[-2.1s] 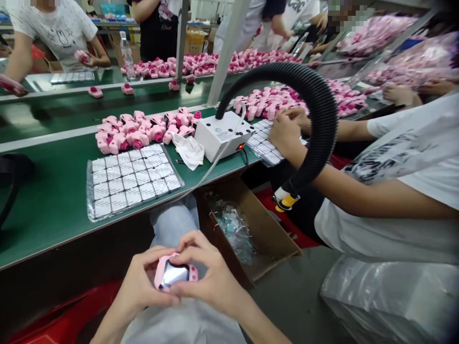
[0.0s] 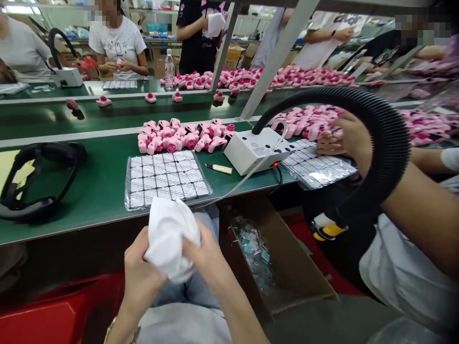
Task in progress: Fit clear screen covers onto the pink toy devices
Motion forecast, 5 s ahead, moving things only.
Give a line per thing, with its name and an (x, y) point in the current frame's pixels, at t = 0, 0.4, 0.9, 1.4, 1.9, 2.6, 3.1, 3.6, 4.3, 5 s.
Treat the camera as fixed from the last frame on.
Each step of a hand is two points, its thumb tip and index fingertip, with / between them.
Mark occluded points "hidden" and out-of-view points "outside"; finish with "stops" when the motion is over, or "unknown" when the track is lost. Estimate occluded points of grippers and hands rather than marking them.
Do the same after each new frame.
pink toy camera: (177, 238) (155, 233) hidden hidden hidden hidden hidden hidden hidden hidden
pink toy camera: hidden hidden (142, 141) (141, 140) (160, 179) (180, 253) (174, 271) (171, 280) stops
white wiping cloth: (171, 237) (184, 172) (191, 171) stops
left hand: (181, 249)/(171, 237) (169, 241)/(145, 210) (156, 173)/(158, 153) (146, 148)/(141, 137) (165, 198)/(158, 165) (184, 266)/(179, 233) (182, 288)/(182, 253) (176, 292)/(178, 260) (176, 289)/(177, 258) (175, 292)/(177, 254)
right hand: (171, 241)/(170, 217) (181, 172)/(185, 165) (202, 154)/(209, 149) (208, 147)/(207, 138) (148, 194)/(154, 162) (189, 264)/(193, 265) (173, 290)/(187, 285) (171, 299)/(184, 304) (175, 300)/(183, 302) (177, 297)/(184, 306)

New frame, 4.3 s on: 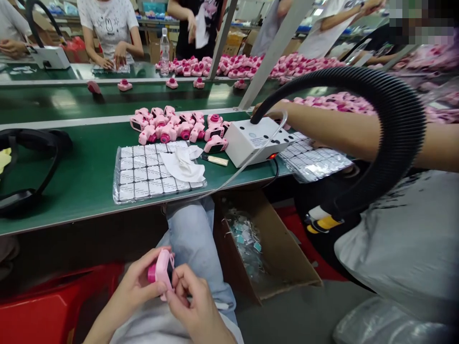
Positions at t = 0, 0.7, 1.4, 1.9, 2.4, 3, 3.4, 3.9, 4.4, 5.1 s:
pink toy camera: (162, 270) (161, 269) (165, 309) (97, 203) (89, 183) stops
white wiping cloth: (184, 162) (184, 162) (184, 162) (184, 162) (179, 155) (128, 139) stops
clear screen cover with black border: hidden hidden hidden hidden hidden hidden (192, 162) (205, 157) (179, 207) (199, 235)
left hand: (165, 281)/(169, 249) (164, 284)/(167, 246) (167, 325)/(178, 292) (105, 212)/(86, 198) (91, 195)/(76, 184) (171, 175)/(175, 170) (176, 178)/(179, 171) (181, 173)/(181, 161) (184, 211)/(179, 194) (202, 248)/(204, 223)
right hand: (164, 291)/(173, 293) (166, 289)/(173, 297) (188, 292)/(194, 305) (236, 219)/(236, 229) (182, 146)/(177, 145) (184, 164)/(187, 162) (191, 158)/(191, 163) (210, 155)/(205, 159) (187, 208)/(183, 209) (202, 223)/(201, 238)

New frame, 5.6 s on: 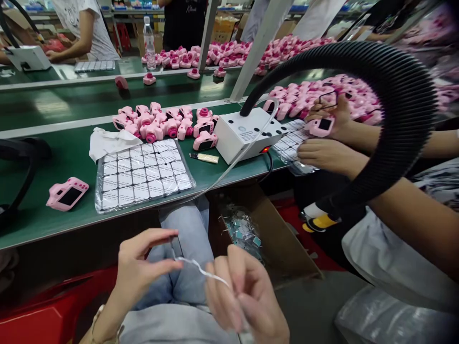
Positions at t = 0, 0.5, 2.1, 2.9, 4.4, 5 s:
pink toy camera: (67, 194) (67, 194) hidden (195, 264) stops
clear screen cover with black border: (174, 248) (174, 249) (251, 269) (234, 269) (228, 268) (262, 237)
white backing paper: (208, 273) (248, 241) hidden hidden hidden hidden
left hand: (185, 258)/(177, 232) (171, 262)/(167, 235) unknown
right hand: (251, 309)/(251, 306) (237, 230)/(241, 239) (257, 262)/(251, 260) (240, 265)/(232, 259) (234, 262)/(227, 258) (263, 235)/(261, 232)

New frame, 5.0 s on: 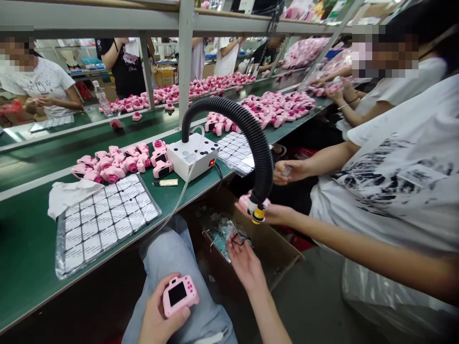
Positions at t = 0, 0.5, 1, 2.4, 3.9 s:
pink toy camera: (180, 295) (190, 283) (240, 243) (98, 325) hidden
white wiping cloth: (70, 195) (70, 195) (70, 195) (70, 195) (72, 328)
clear screen cover with black border: (239, 241) (240, 221) (295, 296) (96, 326) hidden
left hand: (187, 306)/(179, 277) (202, 293)/(190, 268) (257, 255)/(237, 230) outside/(100, 295) (66, 323)/(66, 294)
right hand: (238, 239)/(237, 236) (244, 220)/(237, 216) (293, 289)/(287, 281) (67, 256)/(56, 257) (44, 312)/(47, 300)

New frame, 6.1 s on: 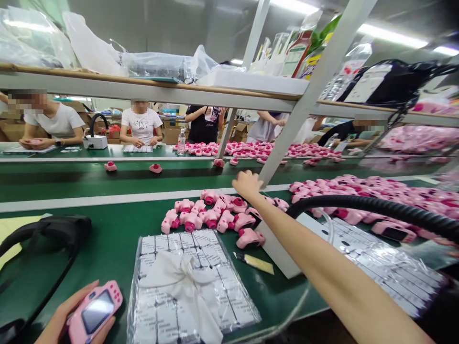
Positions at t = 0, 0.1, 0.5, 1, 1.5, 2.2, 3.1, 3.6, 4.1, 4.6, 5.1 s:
pink toy camera: hidden hidden (172, 308) (192, 183) hidden hidden hidden hidden hidden hidden hidden
pink toy camera: (169, 223) (169, 223) (169, 223) (169, 219) (165, 221) outside outside hidden outside (102, 331) (99, 336)
white wiping cloth: (182, 284) (182, 284) (182, 284) (182, 284) (182, 284) (182, 284) (182, 284) (182, 284) (182, 284) (199, 281) (278, 285)
clear screen cover with black border: hidden hidden (171, 310) (189, 186) hidden hidden hidden hidden hidden hidden hidden

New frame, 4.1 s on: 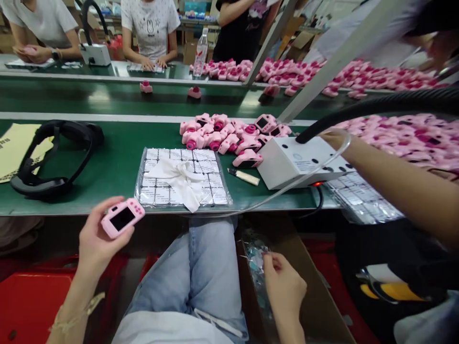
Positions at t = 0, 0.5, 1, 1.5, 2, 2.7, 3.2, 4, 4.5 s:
pink toy camera: (123, 217) (121, 190) stops
white wiping cloth: (178, 179) (193, 180) (260, 180) stops
clear screen cover with black border: hidden hidden hidden hidden hidden hidden (234, 148) (187, 245) (200, 286)
left hand: (134, 224)/(121, 203) (125, 199)/(118, 181) (193, 174)/(198, 173) (192, 174)/(198, 171) (191, 174)/(200, 166) (191, 173)/(198, 165) (192, 174)/(200, 165) (196, 257)/(187, 231) (205, 301)/(205, 278)
right hand: (265, 254)/(258, 256) (208, 170)/(200, 167) (203, 164)/(205, 161) (218, 155)/(218, 160) (203, 167)/(207, 165) (202, 166)/(208, 163) (232, 138)/(234, 145) (197, 259)/(187, 251) (198, 282)/(196, 294)

